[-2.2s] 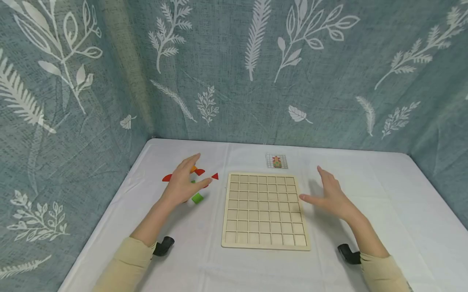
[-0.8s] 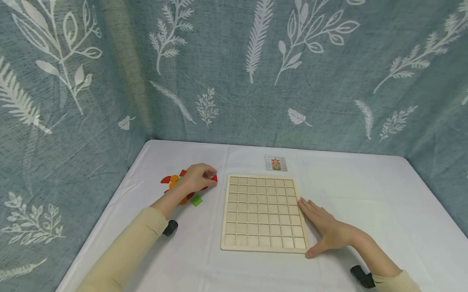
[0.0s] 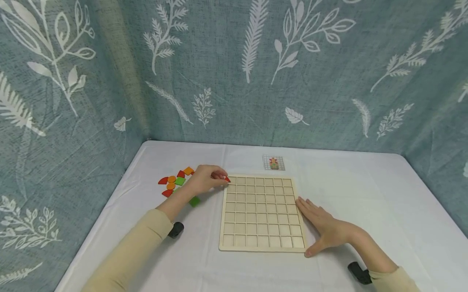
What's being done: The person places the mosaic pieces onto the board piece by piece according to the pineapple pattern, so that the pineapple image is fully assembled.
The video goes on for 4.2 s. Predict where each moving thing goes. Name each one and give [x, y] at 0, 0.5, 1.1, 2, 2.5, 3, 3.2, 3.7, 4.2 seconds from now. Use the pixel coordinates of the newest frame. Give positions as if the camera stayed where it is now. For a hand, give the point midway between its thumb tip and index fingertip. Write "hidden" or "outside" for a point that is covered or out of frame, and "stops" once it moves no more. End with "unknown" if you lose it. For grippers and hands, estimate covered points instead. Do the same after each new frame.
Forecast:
red triangle tile: [227, 179] [259, 188] [262, 191] [260, 194] stops
left hand: [219, 179] [250, 186] [253, 189] [217, 180] [179, 172] [167, 175] [170, 175] [173, 176] [174, 178]

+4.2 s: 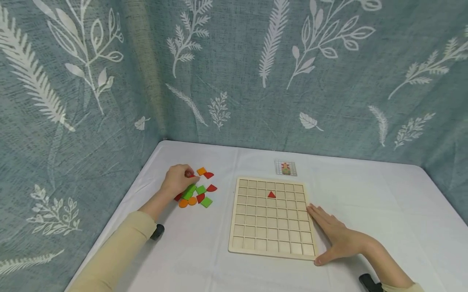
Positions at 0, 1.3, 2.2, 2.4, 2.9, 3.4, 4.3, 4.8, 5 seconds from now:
red quarter-circle tile: [190, 174] [194, 177] [241, 192] [255, 197] [261, 199] stops
left hand: [188, 176] [189, 177] [235, 192] [249, 198] [256, 199] [257, 201] [252, 200] [241, 190] [227, 187]

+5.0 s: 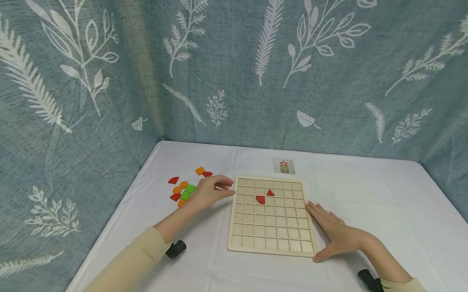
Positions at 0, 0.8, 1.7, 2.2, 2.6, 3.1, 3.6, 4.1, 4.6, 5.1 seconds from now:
orange square tile: [200, 170] [200, 170] [200, 170] [200, 170] [210, 169] [249, 185] [267, 200] stops
left hand: [225, 186] [179, 191] [190, 171] [190, 170] [200, 171] [238, 186] [256, 200] [259, 199] [260, 200] [258, 192]

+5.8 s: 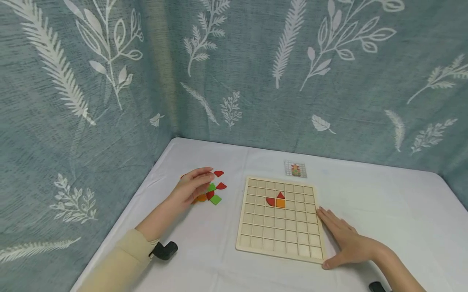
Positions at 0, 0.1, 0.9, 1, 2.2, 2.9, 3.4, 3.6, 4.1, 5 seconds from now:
red quarter-circle tile: [187, 194] [187, 194] [187, 194] [187, 194] [194, 189] [195, 190] [194, 194] [193, 194] [195, 191] [271, 197]
left hand: [204, 172] [195, 171] [175, 190] [175, 191] [185, 190] [186, 187] [185, 192] [188, 192] [190, 191] [262, 197]

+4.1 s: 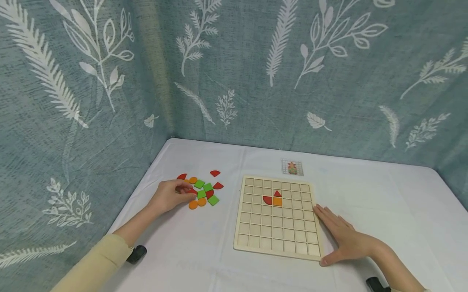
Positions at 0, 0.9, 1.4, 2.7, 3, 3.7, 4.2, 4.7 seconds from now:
red quarter-circle tile: [192, 191] [268, 195] [284, 202] stops
left hand: [187, 191] [259, 195] [276, 202] [276, 194] [266, 185] [221, 180] [200, 187] [184, 190]

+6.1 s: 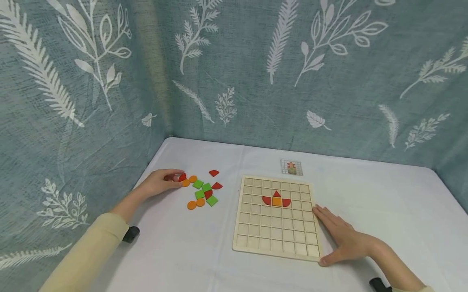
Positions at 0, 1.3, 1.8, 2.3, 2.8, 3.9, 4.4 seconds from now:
red quarter-circle tile: [182, 177] [179, 177] [216, 185] [254, 201] [268, 209] stops
left hand: [175, 177] [174, 176] [208, 184] [246, 200] [260, 208] [257, 206] [234, 194]

